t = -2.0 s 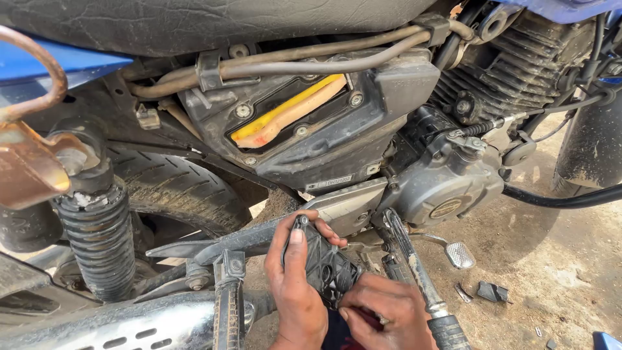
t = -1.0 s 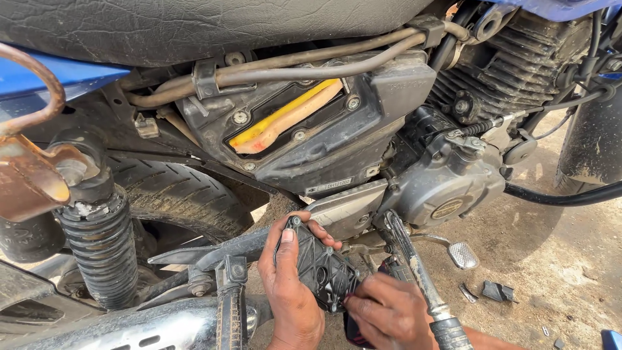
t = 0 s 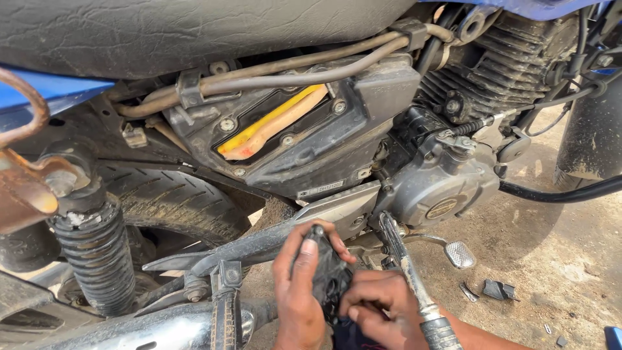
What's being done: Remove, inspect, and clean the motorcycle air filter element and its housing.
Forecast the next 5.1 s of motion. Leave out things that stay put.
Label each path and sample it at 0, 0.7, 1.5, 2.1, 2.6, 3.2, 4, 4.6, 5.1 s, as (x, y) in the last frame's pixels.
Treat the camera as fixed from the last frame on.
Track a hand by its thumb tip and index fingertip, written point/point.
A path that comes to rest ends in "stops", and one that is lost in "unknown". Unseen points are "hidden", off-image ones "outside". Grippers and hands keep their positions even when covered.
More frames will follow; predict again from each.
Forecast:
black ribbed plastic air filter cover: (330, 277) (320, 276) (316, 283) (311, 287) (318, 296) (312, 290) (318, 296) (324, 292) (316, 288)
navy and red striped cloth: (354, 336) (348, 336) (352, 337) (344, 337) (357, 345) (368, 334) (357, 330) (355, 331) (346, 333)
left hand: (309, 241)/(333, 228) (290, 236)/(316, 226) (291, 240)/(319, 232) (283, 242)/(310, 234) (295, 243)/(321, 241) (278, 244)/(305, 236) (294, 246)/(319, 244) (306, 245)/(342, 250) (286, 240)/(327, 235)
right hand: (356, 316)/(350, 314) (335, 321)/(337, 311) (340, 305)/(342, 299) (338, 316)/(334, 287) (355, 313)/(342, 291) (360, 298)/(354, 290) outside/(343, 342) (346, 281)/(350, 274) (353, 302)/(333, 272)

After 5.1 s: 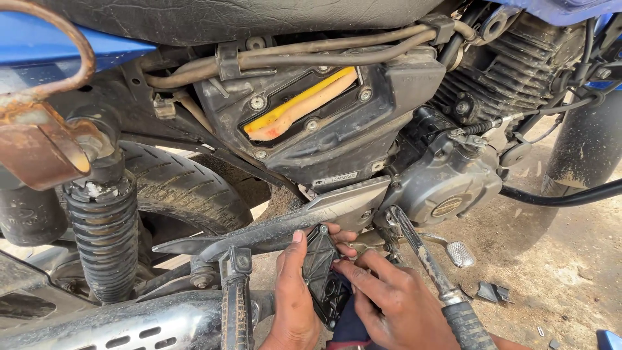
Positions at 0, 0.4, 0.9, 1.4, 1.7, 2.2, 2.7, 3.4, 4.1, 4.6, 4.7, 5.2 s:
black ribbed plastic air filter cover: (325, 280) (326, 277) (325, 279) (326, 270) (327, 285) (333, 287) (332, 289) (335, 291) (340, 295) (342, 295) (341, 295) (334, 287)
navy and red striped cloth: (352, 326) (348, 311) (345, 308) (336, 327) (348, 324) (352, 325) (361, 313) (357, 323) (360, 328) (360, 326) (367, 322) (363, 316)
left hand: (296, 233)/(335, 229) (310, 243)/(346, 240) (308, 242)/(344, 238) (308, 241)/(341, 237) (306, 241)/(340, 239) (315, 243)/(346, 242) (314, 242)/(345, 242) (319, 242)/(351, 246) (327, 244)/(357, 252) (326, 247)/(357, 252) (321, 244)/(353, 249) (312, 238)/(344, 241)
right hand: (358, 296)/(339, 266) (349, 282)/(344, 270) (340, 279)/(342, 264) (345, 314)/(325, 295) (352, 287)/(333, 265) (363, 295)/(334, 276) (347, 280)/(348, 267) (352, 283)/(338, 272) (357, 281)/(361, 280) (354, 290)/(356, 290) (357, 287)/(372, 286) (352, 281)/(359, 276)

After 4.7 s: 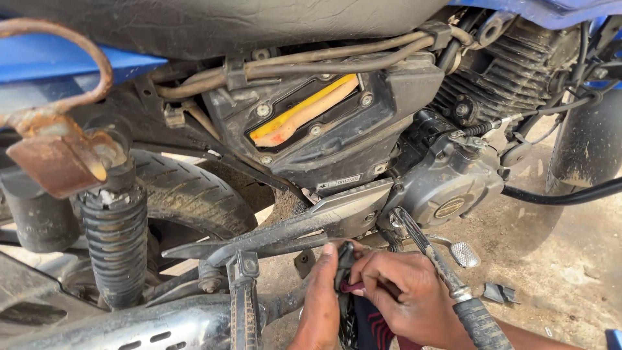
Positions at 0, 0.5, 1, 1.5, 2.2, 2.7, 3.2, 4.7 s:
black ribbed plastic air filter cover: (345, 297) (338, 289) (335, 289) (331, 289) (337, 298) stops
navy and red striped cloth: (372, 324) (368, 318) (364, 323) (361, 307) (365, 328) (362, 325) (365, 315) (367, 318)
left hand: (325, 245)/(357, 251) (316, 240)/(348, 243) (308, 238)/(342, 241) (302, 238)/(338, 238) (319, 240)/(353, 250) (318, 245)/(349, 251) (318, 244)/(349, 248) (316, 258)/(325, 256)
right hand: (362, 288)/(377, 287) (356, 282)/(363, 278) (358, 294)/(343, 277) (349, 311)/(336, 280) (363, 306)/(342, 285) (350, 291)/(344, 281) (351, 283)/(352, 270) (357, 267)/(352, 252)

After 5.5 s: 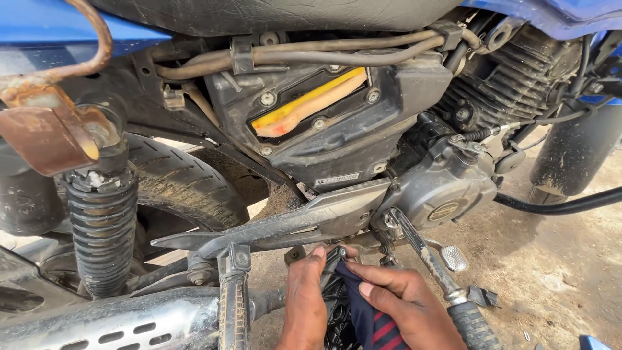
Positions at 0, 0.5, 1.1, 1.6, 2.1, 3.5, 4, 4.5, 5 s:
navy and red striped cloth: (373, 316) (378, 332) (380, 324) (370, 326) (366, 323) (363, 318) stops
left hand: (317, 249)/(352, 255) (328, 251)/(359, 260) (318, 254)/(339, 260) (315, 257)/(321, 262) (321, 256)/(331, 263) (327, 253)/(333, 279) (330, 260)/(340, 279) (332, 262)/(339, 276) (332, 263)/(337, 267)
right hand: (365, 289)/(348, 272) (379, 305)/(350, 271) (367, 290)/(358, 277) (368, 300)/(344, 271) (365, 301)/(348, 274) (353, 286)/(343, 277) (347, 290)/(350, 274) (348, 283)/(355, 267) (348, 279)/(357, 258)

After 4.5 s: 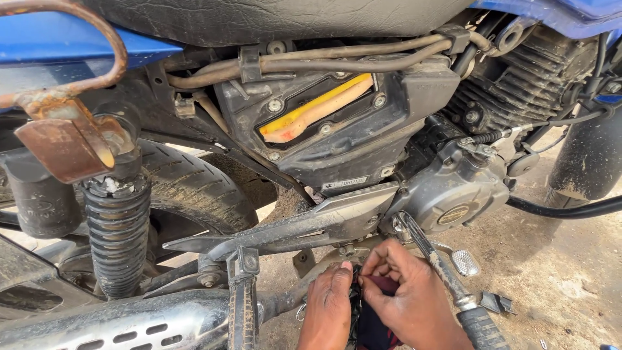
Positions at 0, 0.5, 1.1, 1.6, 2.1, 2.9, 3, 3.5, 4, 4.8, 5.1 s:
black ribbed plastic air filter cover: (355, 307) (355, 309) (344, 301) (337, 303) (346, 300) (350, 304) (349, 303) (351, 302) (353, 305) (350, 303) (348, 302)
navy and red striped cloth: (375, 319) (375, 320) (383, 315) (359, 313) (379, 328) (378, 319) (375, 322) (375, 326) (377, 331) (375, 315) (378, 329)
left hand: (343, 265)/(351, 278) (344, 266)/(348, 269) (329, 245)/(359, 255) (326, 247)/(343, 257) (331, 248)/(364, 245) (332, 246)/(368, 239) (333, 246)/(368, 238) (334, 246)/(372, 240) (336, 250)/(373, 249) (335, 246)/(369, 243) (333, 242)/(370, 241)
right hand: (360, 286)/(368, 271) (360, 282)/(369, 261) (370, 271)/(383, 260) (351, 298)/(343, 275) (373, 291)/(348, 267) (362, 297)/(359, 272) (362, 286)/(362, 267) (383, 309)/(352, 281) (382, 315)/(355, 290) (381, 298)/(354, 273) (380, 316)/(357, 300)

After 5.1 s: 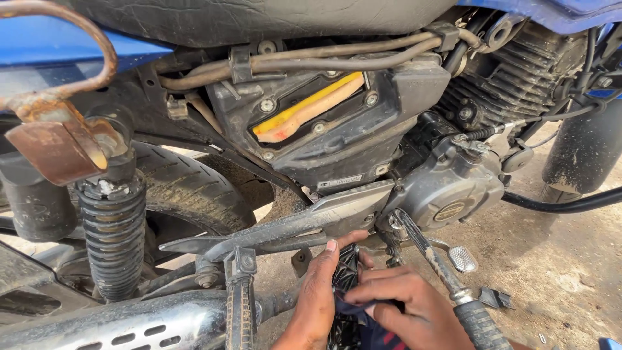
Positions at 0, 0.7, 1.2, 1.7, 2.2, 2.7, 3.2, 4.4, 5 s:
navy and red striped cloth: (375, 326) (375, 317) (367, 342) (365, 345) (374, 322) (374, 332) (372, 318) (353, 323) (355, 318)
left hand: (329, 240)/(366, 238) (318, 235)/(358, 229) (317, 239)/(355, 232) (320, 238)/(355, 231) (316, 236)/(355, 231) (317, 239)/(353, 233) (321, 240)/(364, 239) (321, 242)/(354, 229) (319, 241)/(353, 229)
right hand: (377, 313)/(354, 297) (359, 305)/(358, 291) (363, 331)/(340, 303) (359, 327)/(341, 313) (359, 314)/(345, 295) (368, 330)/(338, 312) (360, 325)/(341, 312) (355, 303)/(342, 286) (353, 296)/(344, 278)

